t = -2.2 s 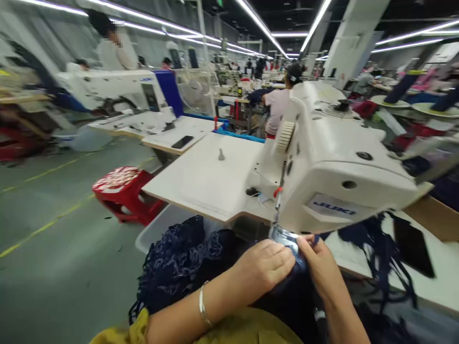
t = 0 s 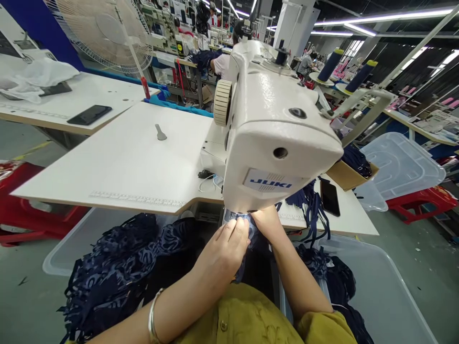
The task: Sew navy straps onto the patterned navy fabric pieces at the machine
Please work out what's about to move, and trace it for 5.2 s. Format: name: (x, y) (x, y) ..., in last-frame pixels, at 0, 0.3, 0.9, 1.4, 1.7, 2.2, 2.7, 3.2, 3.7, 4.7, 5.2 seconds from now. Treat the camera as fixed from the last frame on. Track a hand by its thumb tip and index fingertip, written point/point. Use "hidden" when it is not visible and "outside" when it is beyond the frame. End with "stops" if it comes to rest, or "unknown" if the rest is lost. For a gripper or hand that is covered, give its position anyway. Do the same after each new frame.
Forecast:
patterned navy fabric piece: (242, 239) (244, 238) (244, 242) (244, 241) (246, 239) (246, 239) (246, 239) (232, 244) (209, 247) (236, 270) (237, 272)
navy strap: hidden hidden hidden hidden hidden hidden hidden hidden (304, 227) (244, 249) (243, 254)
left hand: (247, 239)/(250, 222) (247, 239)/(249, 222) (247, 237)/(247, 222) (246, 239)/(247, 223) (247, 240)/(249, 225) (249, 236)/(249, 221) (248, 238)/(249, 223) (198, 252)/(184, 268) (139, 231)/(138, 228) (234, 252)/(234, 256) (234, 259)/(238, 266)

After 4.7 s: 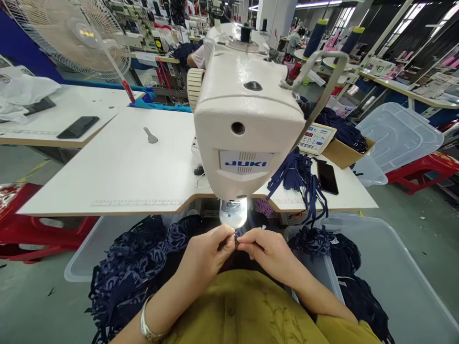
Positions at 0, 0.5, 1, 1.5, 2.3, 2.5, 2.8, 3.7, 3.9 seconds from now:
patterned navy fabric piece: (235, 254) (237, 256) (231, 257) (234, 251) (234, 252) (233, 254) (234, 252) (232, 229) (237, 230)
navy strap: (241, 234) (241, 240) (250, 241) (247, 231) (268, 242) (267, 243) (262, 229) (248, 201) (268, 191)
left hand: (232, 239)/(233, 242) (232, 245)/(237, 251) (236, 252)/(235, 257) (239, 241)/(238, 241) (237, 241)/(239, 242) (238, 241)/(242, 237) (243, 244)/(245, 244) (229, 239)/(243, 225) (229, 236)/(243, 223)
right hand: (241, 243)/(239, 245) (243, 241)/(240, 244) (251, 228)/(245, 227) (254, 240)/(239, 241) (248, 241)/(250, 246) (249, 241)/(248, 247) (249, 237)/(247, 239) (240, 211)/(245, 207) (243, 205)/(246, 204)

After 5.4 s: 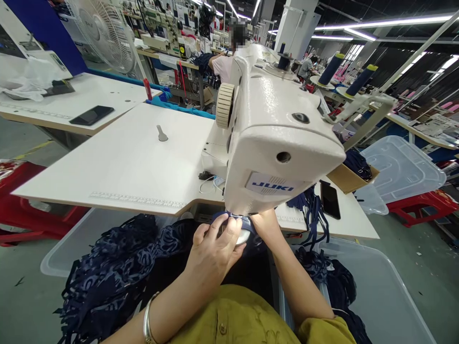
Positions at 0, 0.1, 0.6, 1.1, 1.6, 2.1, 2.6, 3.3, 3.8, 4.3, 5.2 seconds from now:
patterned navy fabric piece: (233, 231) (233, 231) (231, 232) (236, 257) (246, 260) (249, 267) (247, 265) (234, 274) (245, 249) stops
navy strap: (249, 220) (249, 220) (262, 214) hidden hidden hidden hidden hidden hidden hidden hidden
left hand: (242, 239)/(244, 223) (241, 239)/(244, 223) (242, 240)/(246, 224) (231, 252)/(241, 250) (212, 257)/(221, 241) (236, 258)/(234, 261) (239, 262)/(239, 263) (230, 247)/(228, 245) (236, 244)/(249, 234) (234, 234)/(243, 224) (231, 235)/(240, 222)
right hand: (248, 207)/(245, 208) (249, 206)/(246, 207) (254, 217)/(254, 221) unknown

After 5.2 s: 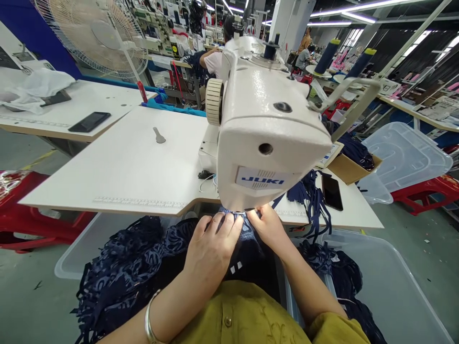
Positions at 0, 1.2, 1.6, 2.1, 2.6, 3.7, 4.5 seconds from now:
patterned navy fabric piece: (244, 244) (244, 244) (245, 244) (244, 243) (241, 242) (268, 286) (242, 246)
left hand: (230, 231)/(239, 218) (231, 241)/(244, 225) (231, 237)/(242, 221) (229, 237)/(242, 223) (223, 238)/(241, 218) (253, 258)/(255, 248) (250, 241)/(246, 225)
right hand: (249, 210)/(250, 213) (249, 214)/(252, 211) (249, 212)/(251, 207) (249, 212)/(252, 209) (249, 212)/(251, 210) (267, 255)/(253, 254) (289, 196)/(292, 202)

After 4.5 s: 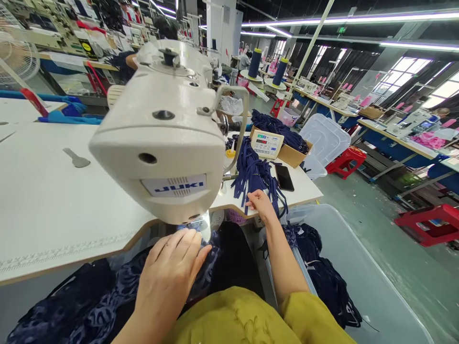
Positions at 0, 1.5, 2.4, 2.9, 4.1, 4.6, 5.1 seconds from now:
patterned navy fabric piece: (201, 258) (194, 266) (195, 262) (202, 260) (204, 260) (204, 259) (207, 257)
navy strap: (247, 201) (216, 212) (214, 214) hidden (234, 208) stops
left hand: (209, 249)/(202, 235) (195, 257)/(206, 242) (198, 253)/(208, 239) (202, 246)/(204, 230) (204, 246)/(197, 229) (204, 248)/(203, 232) (205, 244)/(204, 227)
right hand: (248, 193)/(252, 197) (207, 223)/(207, 218) (207, 220)/(208, 218) unknown

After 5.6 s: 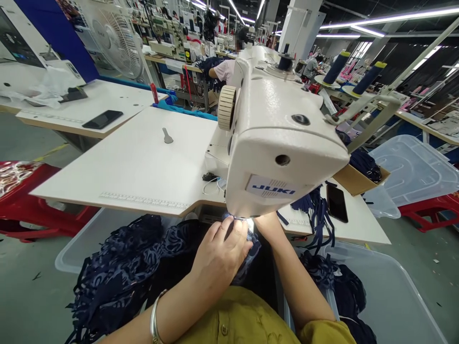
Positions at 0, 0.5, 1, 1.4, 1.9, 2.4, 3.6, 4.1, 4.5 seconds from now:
patterned navy fabric piece: (247, 253) (245, 258) (251, 270) (234, 260) (246, 253) (248, 249) (258, 246) (242, 242) (227, 238)
navy strap: (282, 218) (281, 220) (283, 216) (283, 208) (282, 208) hidden hidden hidden hidden
left hand: (248, 241)/(249, 224) (247, 241)/(249, 225) (249, 254)/(254, 244) (231, 238)/(221, 242) (238, 247)/(250, 232) (244, 237)/(250, 223) (272, 284)/(249, 229) unknown
right hand: (249, 206)/(242, 202) (255, 240)/(257, 249) (261, 253)/(257, 259) (244, 232)/(240, 233) (257, 224)/(257, 222) (255, 218)/(257, 217) (286, 234)/(288, 242) unknown

